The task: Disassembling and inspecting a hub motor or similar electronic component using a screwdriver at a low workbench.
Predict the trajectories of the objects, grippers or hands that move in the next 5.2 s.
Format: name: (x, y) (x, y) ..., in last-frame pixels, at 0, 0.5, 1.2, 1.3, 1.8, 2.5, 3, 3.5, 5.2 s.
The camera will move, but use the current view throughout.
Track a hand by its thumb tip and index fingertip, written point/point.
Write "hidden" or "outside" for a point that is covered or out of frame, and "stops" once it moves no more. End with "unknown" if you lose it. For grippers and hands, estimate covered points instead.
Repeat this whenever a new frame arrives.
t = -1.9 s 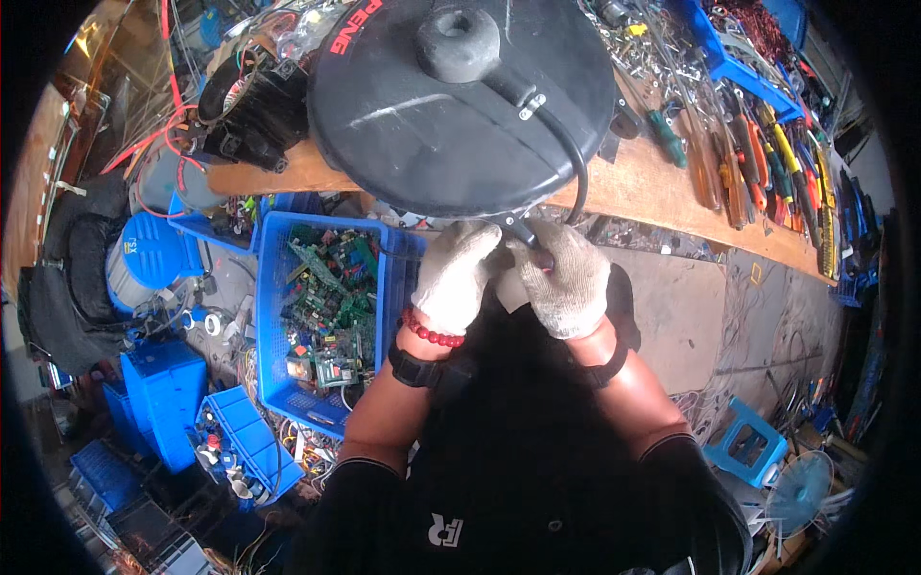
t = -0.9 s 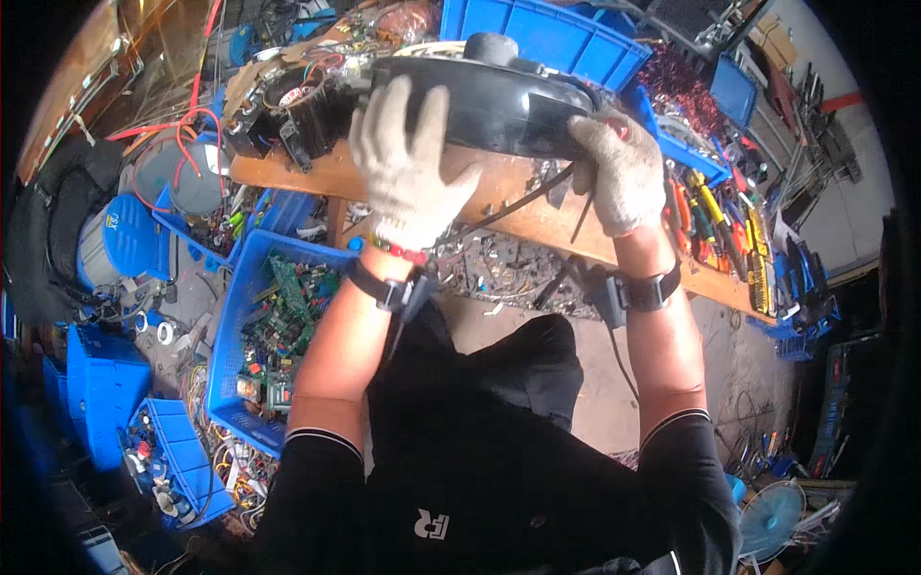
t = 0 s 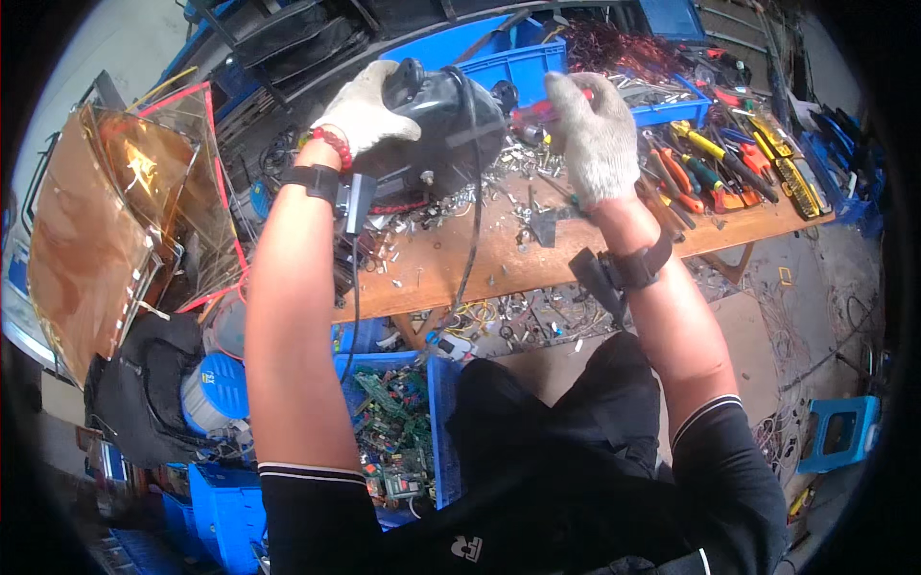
red-handled screwdriver: (535, 111) (495, 107) (505, 99) (493, 102) (473, 116) (469, 117) (465, 118) (457, 115) (466, 111)
left hand: (414, 131)/(394, 64) (422, 117)/(401, 61) (427, 119)/(399, 59) (424, 117)/(398, 60) (424, 115)/(395, 62) stops
right hand: (546, 78)/(548, 101) (511, 103)/(525, 99) (525, 91)/(535, 93) (508, 101)/(519, 99) (483, 140)/(478, 113) (465, 143)/(479, 113) (459, 150)/(469, 118) (460, 153)/(463, 120) (465, 139)/(472, 111)

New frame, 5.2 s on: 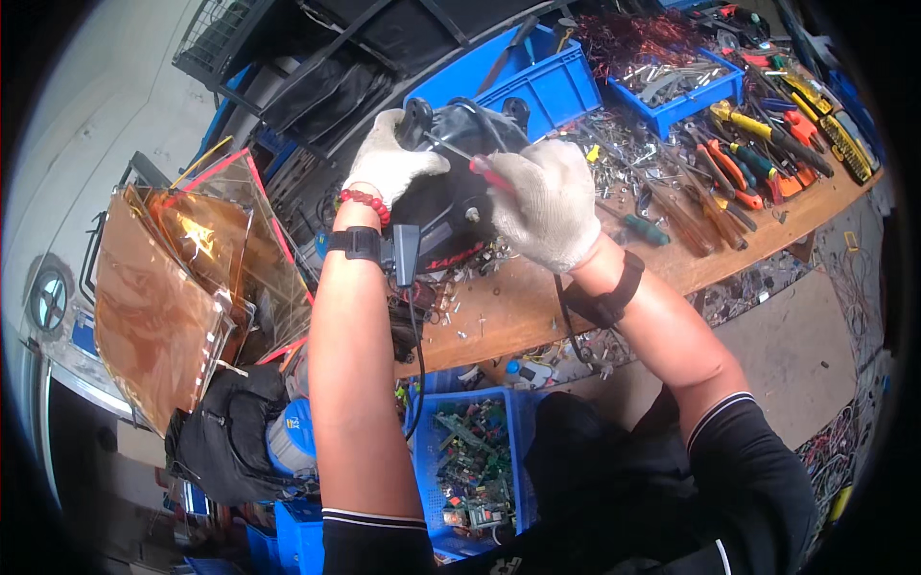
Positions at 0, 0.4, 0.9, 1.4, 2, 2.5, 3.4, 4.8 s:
right hand: (488, 196)/(486, 166) (491, 188)/(492, 159) (480, 191)/(487, 166) (488, 195)/(492, 160) (488, 185)/(497, 152) (493, 192)/(498, 156) (497, 190)/(510, 145) (500, 179)/(513, 140)

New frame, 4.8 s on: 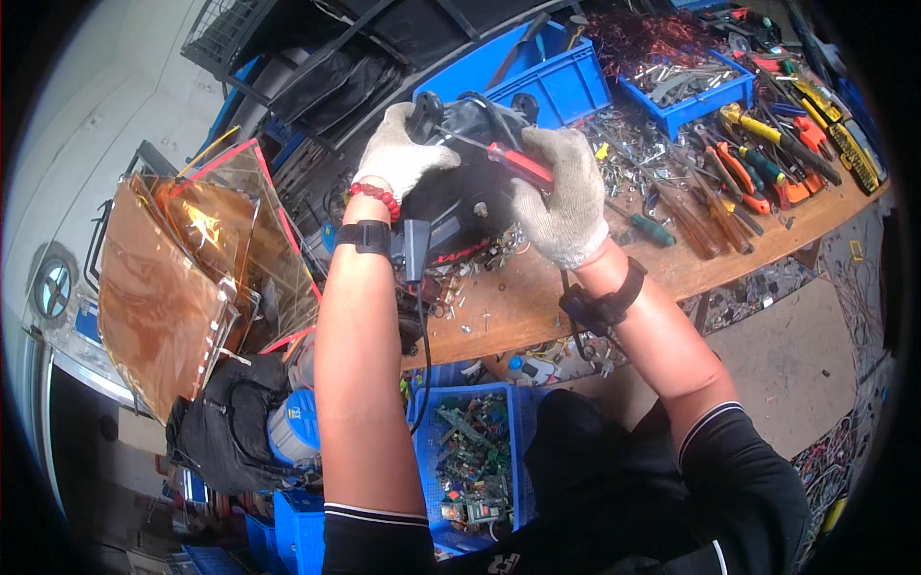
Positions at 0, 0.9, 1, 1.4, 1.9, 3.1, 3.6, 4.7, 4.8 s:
round black XAPENG hose reel: (465, 181) (475, 177) (475, 178) (475, 182) (489, 233) (549, 241) (524, 259) stops
red-handled screwdriver: (499, 154) (599, 171) (605, 173) (646, 202) hidden (652, 221) stops
left hand: (453, 161)/(410, 111) (454, 160)/(410, 110) (455, 159)/(411, 110) (458, 174)/(408, 120) (539, 235)/(516, 187) (587, 295)/(588, 276) (562, 351)/(565, 340) (584, 334)/(595, 319) (585, 332)/(598, 318)
right hand: (510, 174)/(524, 135) (607, 185)/(605, 164) (618, 187)/(615, 168) (655, 201)/(658, 196) (546, 221)/(565, 195) (580, 300)/(590, 290) (590, 323)/(597, 307) (604, 338)/(614, 326) (605, 334)/(614, 324)

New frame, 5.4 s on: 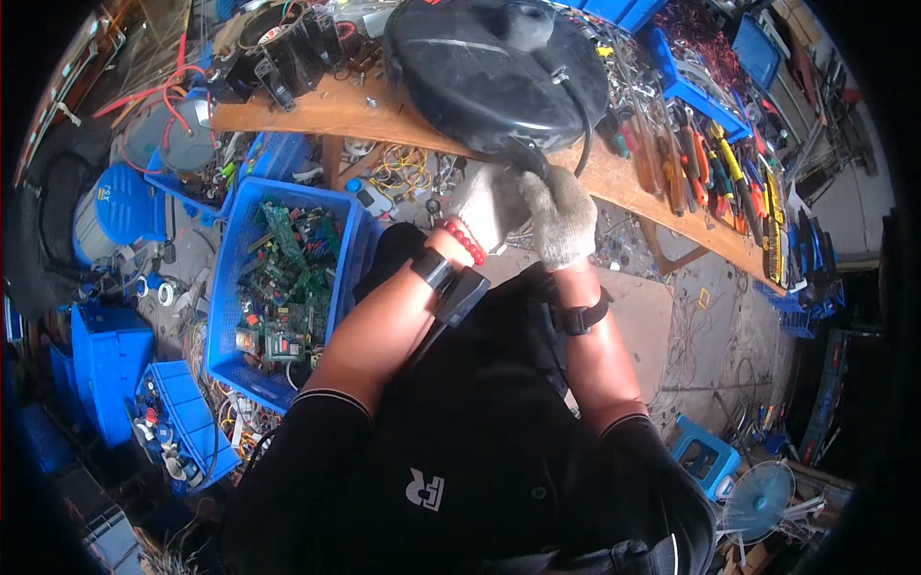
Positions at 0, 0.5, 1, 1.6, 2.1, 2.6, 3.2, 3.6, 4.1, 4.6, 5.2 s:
round black XAPENG hose reel: (495, 75) (486, 68) (489, 64) (491, 64) (486, 62) (487, 62) (488, 66) (481, 65) (477, 84) (481, 89) (476, 80)
left hand: (485, 185)/(502, 180) (408, 200)/(412, 202) (334, 1)/(329, 1) (388, 150)/(395, 146) (503, 168)/(518, 168) (513, 170)/(518, 171) (484, 171)/(497, 177) (468, 168)/(481, 173) (496, 218)/(504, 205) (496, 233)/(500, 222) (528, 196)/(534, 190)
right hand: (523, 176)/(533, 180) (538, 176)/(548, 180) (514, 185)/(521, 181) (545, 205)/(549, 195) (542, 188)/(549, 186) (555, 195)/(560, 190) (537, 202)/(542, 192) (542, 200)/(553, 181) (599, 150)/(609, 137) (601, 167)/(600, 153) (549, 71)/(584, 26)

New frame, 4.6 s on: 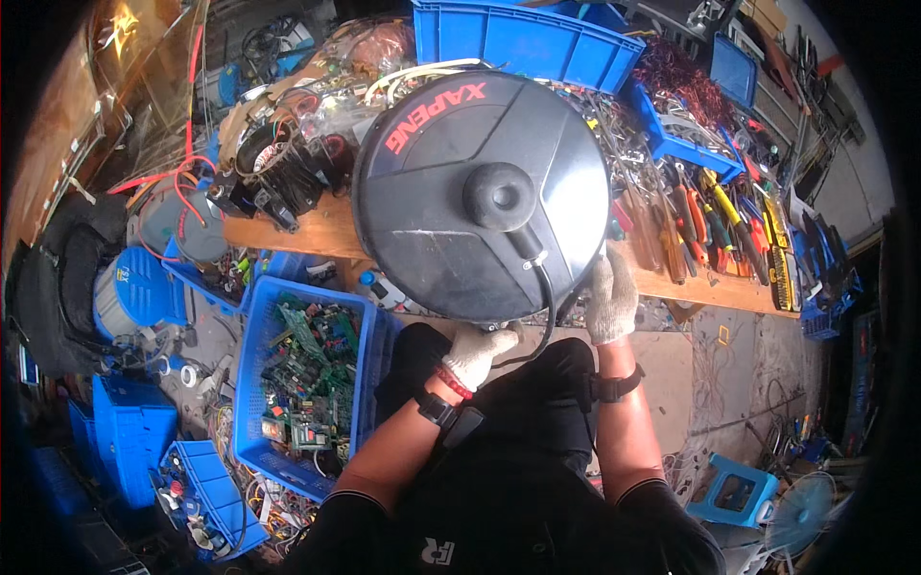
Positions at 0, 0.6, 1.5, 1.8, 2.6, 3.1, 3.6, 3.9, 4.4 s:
left hand: (507, 334)/(510, 323) (532, 302)/(538, 293) (536, 294)/(538, 283) (529, 297)/(532, 305) (516, 366)/(500, 331) (455, 332)/(448, 311) (446, 312)/(449, 292) (424, 293)/(431, 275) (447, 265)/(449, 257)
right hand: (601, 260)/(600, 242) (540, 182)/(569, 123) (549, 105)/(556, 96) (635, 179)/(630, 185) (527, 335)/(527, 328) (584, 311)/(584, 303) (565, 324)/(571, 316) (558, 325)/(569, 307) (535, 317)/(563, 295)

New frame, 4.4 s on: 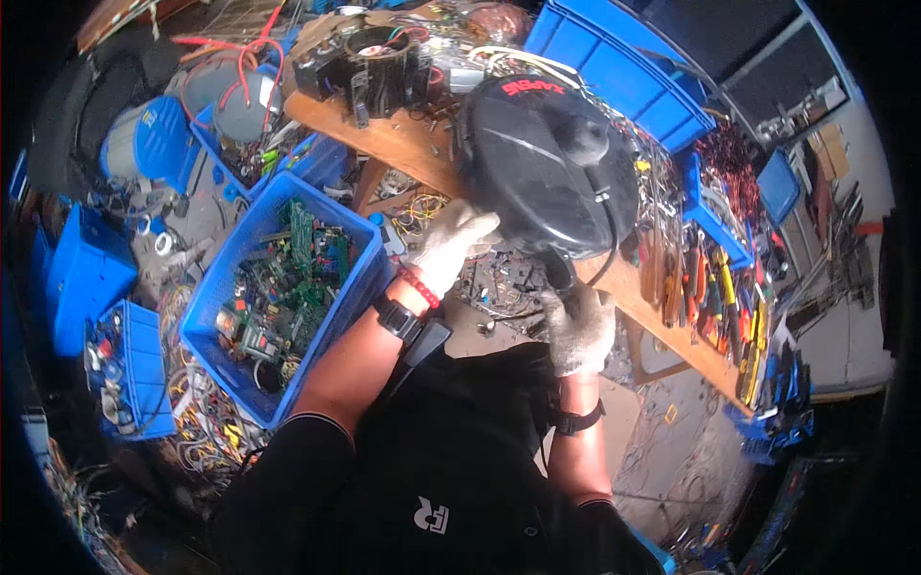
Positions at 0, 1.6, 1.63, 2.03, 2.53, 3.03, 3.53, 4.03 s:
round black XAPENG hose reel: (547, 165) (575, 130) (580, 125) (611, 62) (610, 119) (529, 136) (537, 137) (546, 131)
left hand: (487, 218)/(489, 214) (502, 129)/(509, 54) (506, 123)/(518, 50) (536, 112)/(514, 25) (569, 126)/(542, 42) (470, 87)/(459, 79) (478, 77)/(475, 86) (509, 52)/(503, 67)
right hand: (543, 297)/(573, 289) (678, 164)/(667, 158) (678, 152)/(668, 147) (706, 18)/(699, 34) outside (778, 95)/(771, 101) (720, 297)/(719, 299) (663, 297)/(675, 300)

